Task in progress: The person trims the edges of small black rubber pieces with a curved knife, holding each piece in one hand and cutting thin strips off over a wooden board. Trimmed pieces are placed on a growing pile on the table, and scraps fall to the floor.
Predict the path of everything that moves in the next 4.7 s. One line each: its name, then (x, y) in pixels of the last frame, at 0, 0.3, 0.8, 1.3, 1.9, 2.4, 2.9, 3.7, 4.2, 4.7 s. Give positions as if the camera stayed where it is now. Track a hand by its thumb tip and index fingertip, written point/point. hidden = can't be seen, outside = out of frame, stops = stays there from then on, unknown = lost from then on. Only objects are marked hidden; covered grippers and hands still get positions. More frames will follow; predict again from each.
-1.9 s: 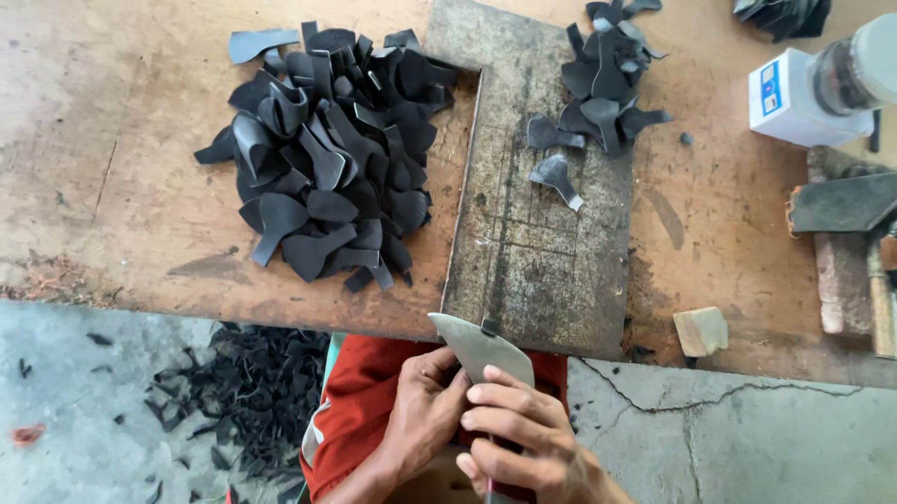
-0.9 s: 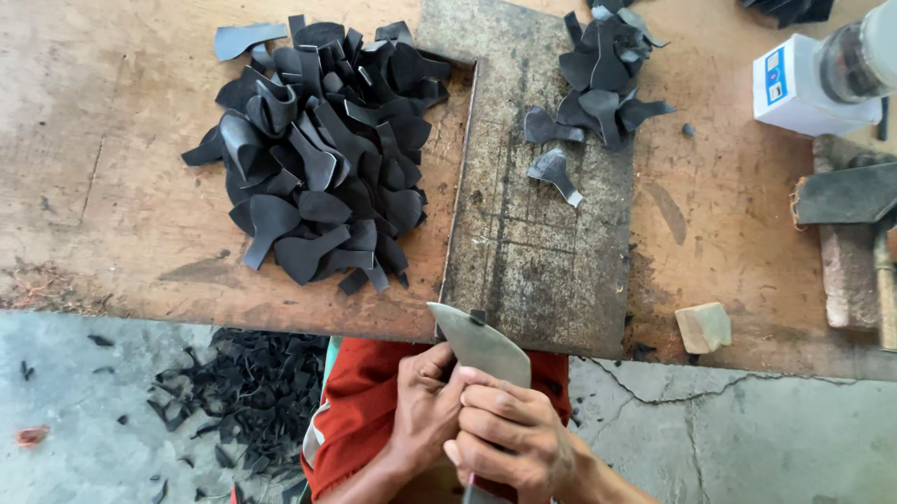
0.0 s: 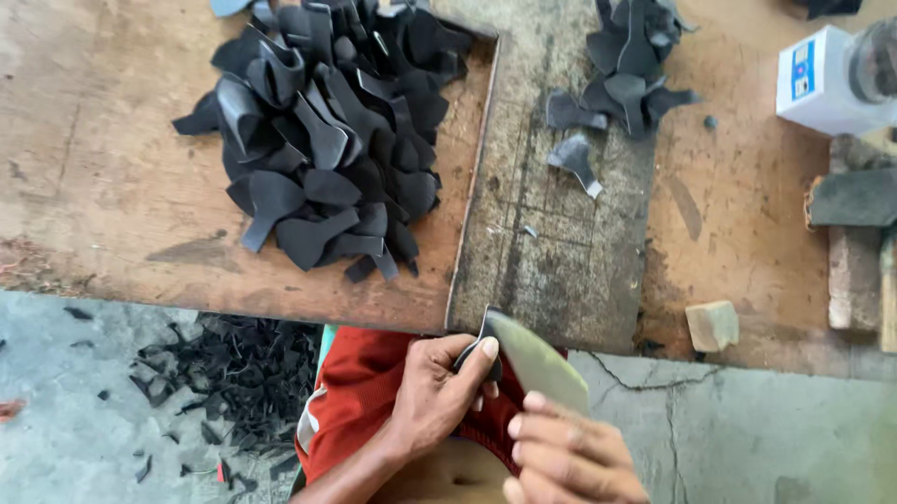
curved knife with red grip: (542, 371) (530, 371) (513, 354) (486, 334) (499, 344) (480, 333) (522, 360) (535, 370) (479, 312) (496, 324)
black rubber piece with narrow stem: (482, 350) (473, 348) (466, 351) (480, 333) (496, 311) (498, 320) (502, 317) (495, 335) (499, 320) (503, 306)
left hand: (491, 345)/(492, 379) (493, 345)/(499, 375) (490, 348)/(484, 361) (490, 373)/(486, 374) (486, 373)/(484, 367) (484, 377)/(492, 374) (492, 343)/(483, 355) (497, 344)/(494, 353) (463, 362)/(474, 358) (479, 393)/(483, 373)
right hand: (502, 468)/(524, 465) (491, 456)/(513, 466) (459, 455)/(483, 444) (439, 457)/(450, 428) (447, 446)/(464, 432) (441, 442)/(459, 432) (465, 445)/(491, 443) (481, 449)/(502, 456) (433, 424)/(442, 404) (438, 425)/(458, 410)

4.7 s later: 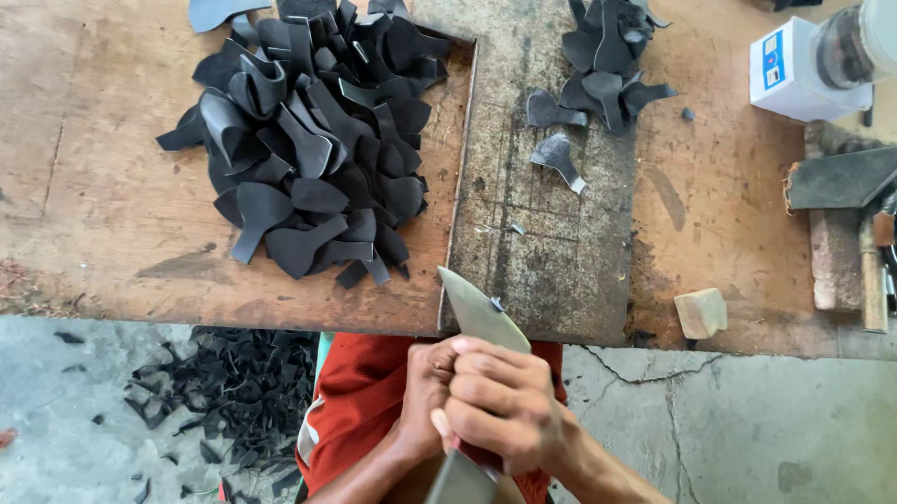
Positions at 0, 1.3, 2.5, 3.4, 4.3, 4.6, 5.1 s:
curved knife with red grip: (488, 322) (580, 349) (538, 371) (487, 336) (518, 352) (515, 351) (564, 313)
black rubber piece with narrow stem: (495, 305) (487, 373) (467, 333) (447, 343) (458, 345) (453, 342) (473, 339)
left hand: (476, 393)/(479, 372) (485, 350)/(495, 356) (487, 332)/(501, 360) (484, 355)/(492, 369) (481, 353)/(490, 376) (477, 351)/(489, 368) (483, 353)/(488, 381)
right hand: (435, 426)/(455, 410) (546, 413)/(558, 420) (491, 463)/(519, 462) (468, 447)/(490, 434) (489, 454)/(503, 444) (491, 459)/(503, 446) (522, 412)/(532, 397)

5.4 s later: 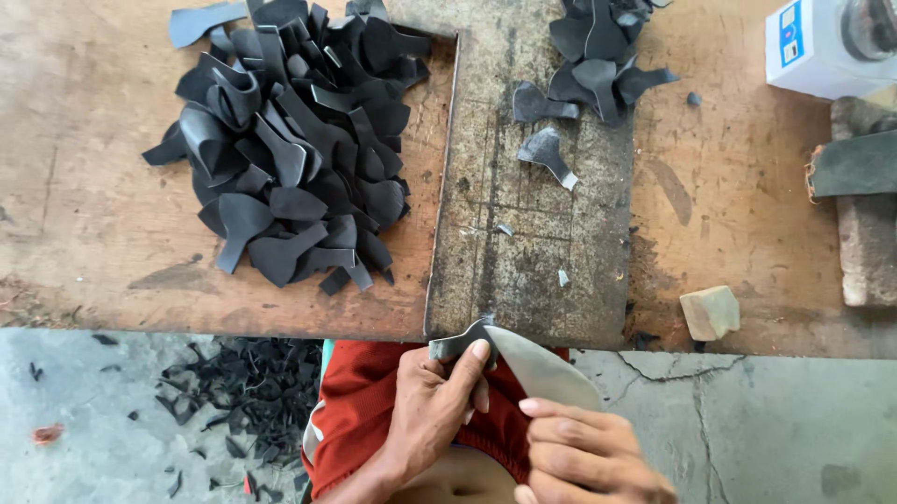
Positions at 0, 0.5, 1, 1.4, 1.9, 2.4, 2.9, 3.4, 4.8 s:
curved knife with red grip: (547, 375) (563, 303) (522, 351) (528, 366) (515, 359) (527, 356) (533, 369) (534, 373) (510, 345)
black rubber piece with narrow stem: (464, 343) (455, 335) (452, 334) (462, 335) (466, 317) (477, 337) (476, 331) (475, 326) (473, 338)
left hand: (483, 344)/(489, 372) (462, 342)/(474, 382) (474, 334)/(484, 380) (436, 332)/(449, 350) (485, 356)/(489, 388) (492, 349)/(494, 384) (494, 342)/(505, 367) (488, 337)/(503, 365) (489, 342)/(503, 360)
right hand: (513, 478)/(544, 475) (508, 384)/(529, 384) (482, 444)/(507, 445) (479, 462)/(510, 465) (470, 444)/(487, 452) (474, 441)/(499, 443) (485, 458)/(509, 459) (486, 467)/(517, 469) (479, 451)/(498, 445)

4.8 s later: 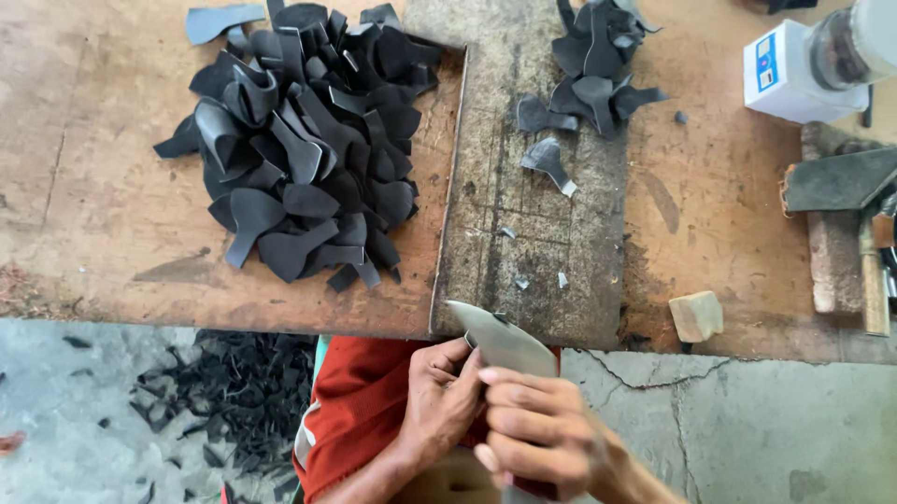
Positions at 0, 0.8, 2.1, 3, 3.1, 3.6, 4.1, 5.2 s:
curved knife with red grip: (510, 346) (504, 318) (510, 351) (508, 345) (497, 339) (499, 342) (558, 336) (708, 318)
black rubber piece with narrow stem: (469, 340) (470, 344) (476, 346) (469, 345) (465, 349) (460, 349) (481, 349) (500, 144)
left hand: (486, 344)/(498, 362) (486, 360)/(502, 365) (492, 354)/(502, 369) (488, 351)/(501, 367) (486, 360)/(497, 370) (478, 362)/(490, 373) (482, 356)/(488, 385) (573, 340)/(602, 305)
right hand: (480, 448)/(498, 443) (467, 421)/(485, 410) (477, 450)/(502, 448) (483, 447)/(503, 442) (470, 442)/(488, 434) (466, 451)/(486, 443) (515, 421)/(539, 423) (698, 404)/(702, 403)

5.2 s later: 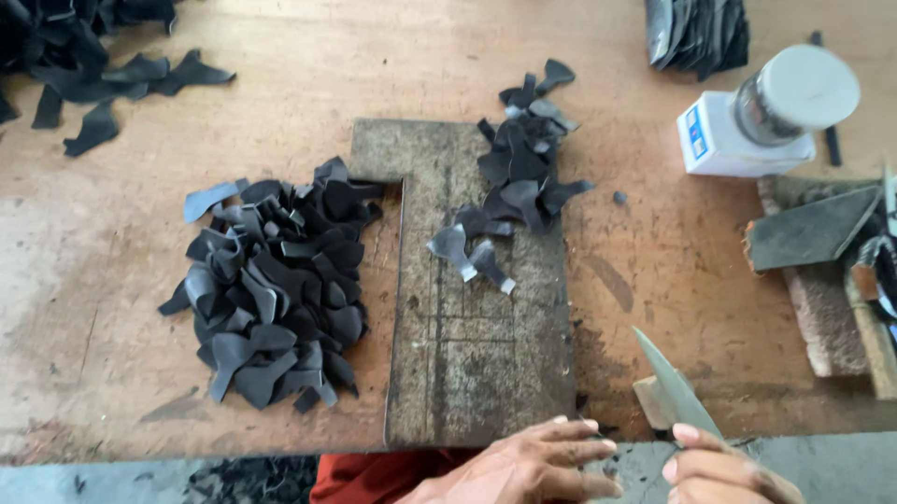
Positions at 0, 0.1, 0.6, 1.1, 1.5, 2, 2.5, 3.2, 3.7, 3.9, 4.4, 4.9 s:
curved knife with red grip: (680, 396) (678, 400) (571, 377) (548, 384) (540, 397) (495, 459) (494, 466) (492, 466) (449, 452) (452, 451) (464, 454) (483, 461)
black rubber piece with narrow stem: (451, 248) (451, 248) (432, 216) (440, 220) stops
black rubber piece with narrow stem: hidden hidden hidden hidden (440, 371) (452, 434) (454, 426) (454, 433) (466, 409) stops
gray-black rubber piece with pale tip: (488, 263) (488, 263) (499, 197) stops
left hand: (547, 429)/(567, 392) (547, 414)/(566, 402) (496, 256)/(493, 241) (348, 247)/(348, 236) (438, 429)/(446, 408) (449, 482)/(431, 474) (464, 431)/(477, 452) (465, 433)/(474, 457) (459, 442)/(471, 447) (456, 442)/(472, 451) (460, 451)/(472, 456) (462, 441)/(480, 453)
right hand: (682, 496)/(685, 495) (684, 491)/(683, 492) (527, 450)/(545, 456) (516, 454)/(533, 460) (531, 473)/(536, 478) outside outside outside outside outside outside outside

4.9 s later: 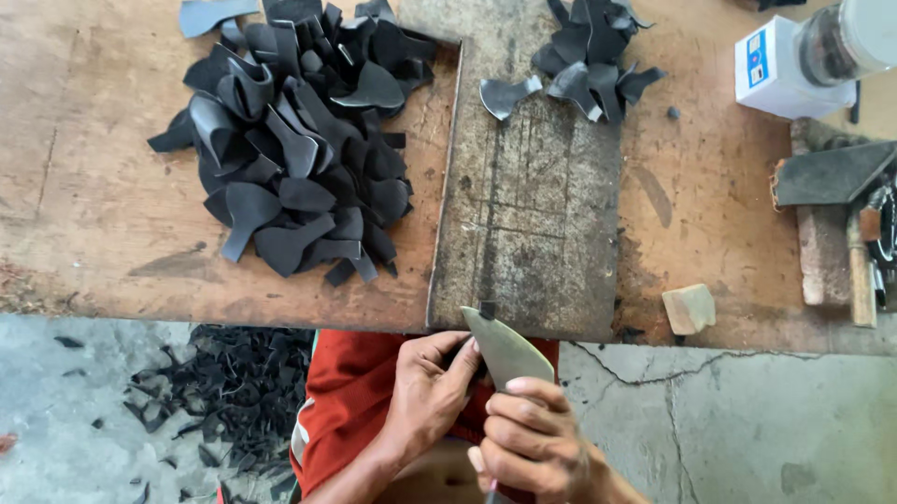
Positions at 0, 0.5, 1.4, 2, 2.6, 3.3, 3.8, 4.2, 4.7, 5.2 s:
curved knife with red grip: (512, 356) (487, 337) (497, 343) (458, 308) (486, 328) (529, 369) (517, 356) (503, 347) (487, 272) (546, 353)
black rubber piece with narrow stem: (486, 311) (494, 315) (497, 316) (487, 309) (486, 304) (474, 348) (467, 347) (464, 350) (473, 347) (483, 344)
left hand: (480, 340)/(495, 353) (480, 348)/(493, 360) (482, 344)/(496, 358) (464, 366)/(478, 354) (482, 357)/(488, 363) (486, 336)/(497, 359) (487, 344)/(498, 353) (483, 348)/(493, 358) (470, 358)/(479, 365) (482, 349)/(483, 371)
right hand: (470, 451)/(484, 447) (452, 437)/(472, 435) (466, 443)/(487, 440) (423, 427)/(424, 402) (438, 429)/(458, 417) (490, 463)/(514, 460) (472, 447)/(498, 448) (450, 451)/(474, 435) (450, 370)/(461, 351) (503, 438)/(525, 443)

